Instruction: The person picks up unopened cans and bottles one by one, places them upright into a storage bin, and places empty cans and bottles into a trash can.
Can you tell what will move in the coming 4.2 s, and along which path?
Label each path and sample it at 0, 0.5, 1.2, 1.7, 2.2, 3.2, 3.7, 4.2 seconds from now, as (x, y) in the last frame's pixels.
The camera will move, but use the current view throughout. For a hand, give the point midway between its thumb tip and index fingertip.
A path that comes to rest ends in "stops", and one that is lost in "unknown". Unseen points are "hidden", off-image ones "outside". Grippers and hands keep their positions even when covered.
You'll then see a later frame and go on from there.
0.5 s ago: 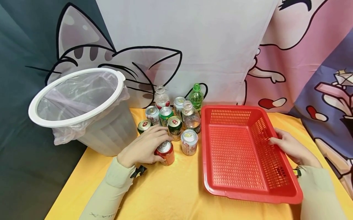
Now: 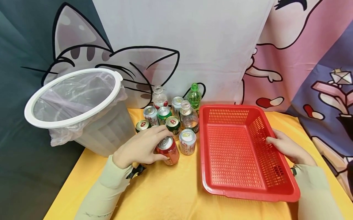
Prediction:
red soda can: (169, 150) (190, 134) (223, 121) (235, 123) (246, 127) (246, 121) stops
left hand: (170, 148) (193, 133) (225, 122) (238, 123) (254, 122) (251, 127) (243, 137) (198, 140)

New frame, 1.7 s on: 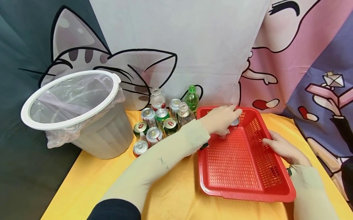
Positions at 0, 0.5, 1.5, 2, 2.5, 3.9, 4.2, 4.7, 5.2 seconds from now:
red soda can: (232, 124) (243, 128) (243, 122) stops
left hand: (234, 124) (251, 123) (247, 128) (240, 138) (196, 141) (143, 149) stops

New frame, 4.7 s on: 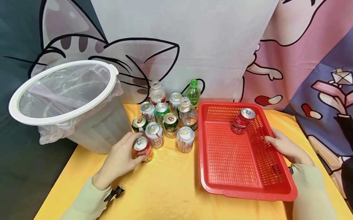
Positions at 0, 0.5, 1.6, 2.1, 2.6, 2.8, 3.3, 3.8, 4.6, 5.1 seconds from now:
red soda can: (143, 149) (142, 149) (155, 152) (168, 142) (192, 133) (203, 130) (223, 129) (225, 128) (227, 124) (230, 122)
left hand: (144, 146) (143, 147) (157, 151) (171, 141) (195, 132) (207, 129) (228, 127) (228, 125) (231, 119) (235, 115)

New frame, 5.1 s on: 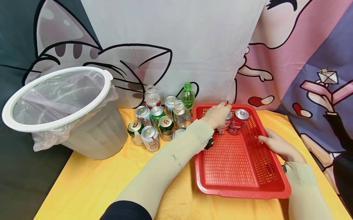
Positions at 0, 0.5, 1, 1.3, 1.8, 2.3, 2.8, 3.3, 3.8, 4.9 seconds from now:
white soda can: (178, 134) (178, 134) (178, 134) (178, 134) (178, 134) (178, 134) (181, 139) stops
left hand: (229, 116) (228, 116) (228, 118) (225, 121) (196, 133) (180, 138) (182, 139) (181, 141) (180, 142) (181, 140)

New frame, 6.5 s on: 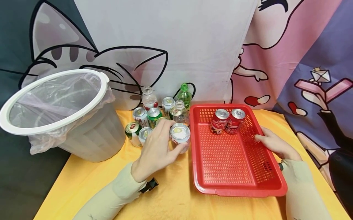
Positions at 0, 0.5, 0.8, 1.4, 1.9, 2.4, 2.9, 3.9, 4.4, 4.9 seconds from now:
white soda can: (180, 137) (194, 131) (204, 128) (208, 126) (209, 124) (209, 122) (208, 122) (208, 121) stops
left hand: (182, 135) (196, 128) (206, 126) (209, 123) (209, 122) (208, 120) (208, 120) (206, 117) (207, 122) (204, 131)

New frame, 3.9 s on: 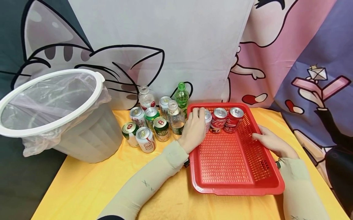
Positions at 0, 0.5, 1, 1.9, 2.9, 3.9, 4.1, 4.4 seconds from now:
left hand: (204, 116) (205, 121) (202, 131) (169, 135) (144, 136) (147, 138) (149, 139) (150, 139)

